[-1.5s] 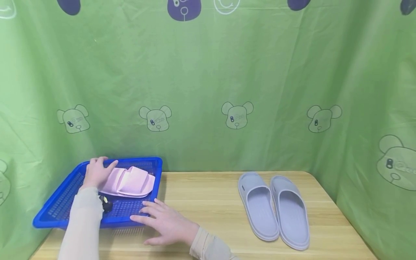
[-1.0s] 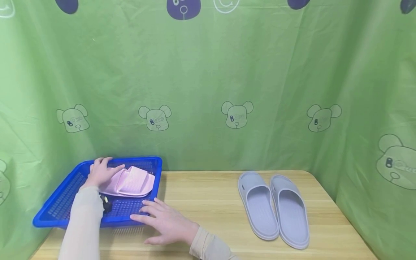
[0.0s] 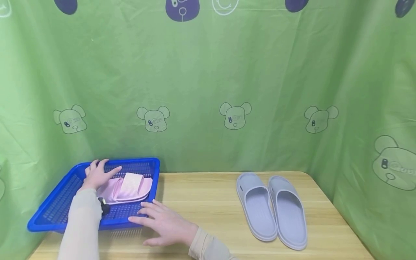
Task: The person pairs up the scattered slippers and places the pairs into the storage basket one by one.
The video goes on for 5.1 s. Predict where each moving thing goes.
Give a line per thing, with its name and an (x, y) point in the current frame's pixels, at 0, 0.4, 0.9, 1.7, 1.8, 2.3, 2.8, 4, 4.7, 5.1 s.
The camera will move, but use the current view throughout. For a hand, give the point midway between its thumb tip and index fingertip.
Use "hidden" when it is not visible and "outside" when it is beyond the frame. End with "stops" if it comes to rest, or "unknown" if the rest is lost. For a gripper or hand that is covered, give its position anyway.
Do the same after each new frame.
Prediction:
left hand: (125, 163) (125, 161) (127, 157) (133, 149) (134, 149) (142, 147) (151, 150) (186, 167) (203, 172) (211, 173)

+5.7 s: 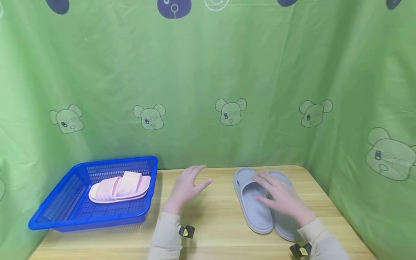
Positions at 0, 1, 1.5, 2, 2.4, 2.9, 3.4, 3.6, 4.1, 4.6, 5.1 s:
gray slipper: (285, 201) (285, 201) (285, 201) (285, 201) (285, 201) (285, 201) (283, 203) (283, 204) (284, 206) (285, 209) (286, 210)
left hand: (219, 171) (236, 172) (244, 173) (253, 174) (257, 175) (259, 178) (261, 179) (260, 178) (258, 178) (259, 181) (257, 183)
right hand: (264, 186) (282, 180) (287, 178) (288, 179) (289, 178) (287, 179) stops

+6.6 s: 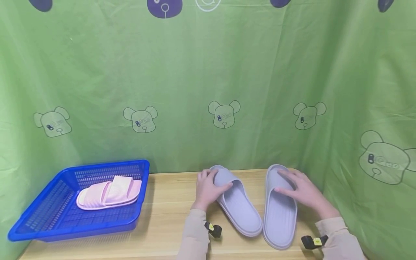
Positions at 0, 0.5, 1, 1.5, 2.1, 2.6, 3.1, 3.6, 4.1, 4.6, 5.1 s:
gray slipper: (235, 201) (232, 196) (229, 192) (226, 190) (223, 189) (222, 186) (221, 185) (223, 185) (225, 185) (223, 184) (221, 183)
gray slipper: (281, 206) (282, 198) (285, 189) (287, 183) (286, 182) (281, 182) (278, 182) (275, 182) (271, 183) (269, 183) (265, 181)
left hand: (234, 175) (229, 171) (226, 170) (222, 168) (221, 168) (220, 167) (219, 167) (221, 167) (222, 168) (221, 167) (218, 167)
right hand: (287, 179) (294, 171) (303, 165) (310, 163) (311, 163) (307, 163) (305, 164) (302, 166) (296, 167) stops

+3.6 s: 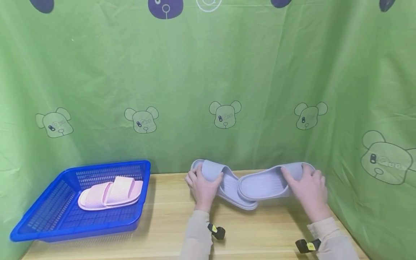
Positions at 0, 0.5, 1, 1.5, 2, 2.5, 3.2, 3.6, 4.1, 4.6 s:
gray slipper: (224, 185) (226, 185) (225, 185) (222, 184) (219, 183) (217, 181) stops
gray slipper: (276, 183) (272, 183) (270, 183) (266, 181) (261, 181) (254, 181) (247, 181) stops
right hand: (303, 166) (297, 167) (295, 167) (295, 166) (289, 167) (282, 168) (274, 172) (271, 174) (270, 177) (268, 179)

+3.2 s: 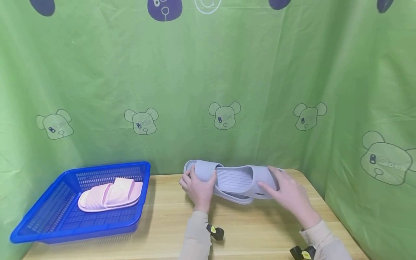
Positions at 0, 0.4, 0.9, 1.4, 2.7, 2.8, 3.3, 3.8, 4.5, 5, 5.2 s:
gray slipper: (215, 181) (215, 182) (216, 182) (216, 181) (217, 177) (218, 177) (219, 176) (227, 175) (236, 184) stops
gray slipper: (247, 182) (245, 182) (245, 182) (246, 182) (245, 184) (245, 184) (246, 184) (255, 183) (263, 185) stops
left hand: (215, 167) (216, 168) (216, 168) (216, 167) (220, 166) (221, 166) (224, 166) (230, 168) (237, 180) (240, 183) (240, 183)
right hand: (274, 173) (271, 175) (269, 178) (268, 180) (262, 181) (262, 181) (263, 180) (271, 177) (278, 180) stops

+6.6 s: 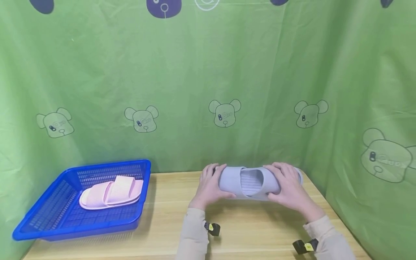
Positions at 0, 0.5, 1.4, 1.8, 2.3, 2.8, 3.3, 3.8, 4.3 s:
left hand: (240, 179) (238, 175) (233, 170) (231, 174) (226, 178) (219, 180) (207, 184) (193, 187) (176, 189)

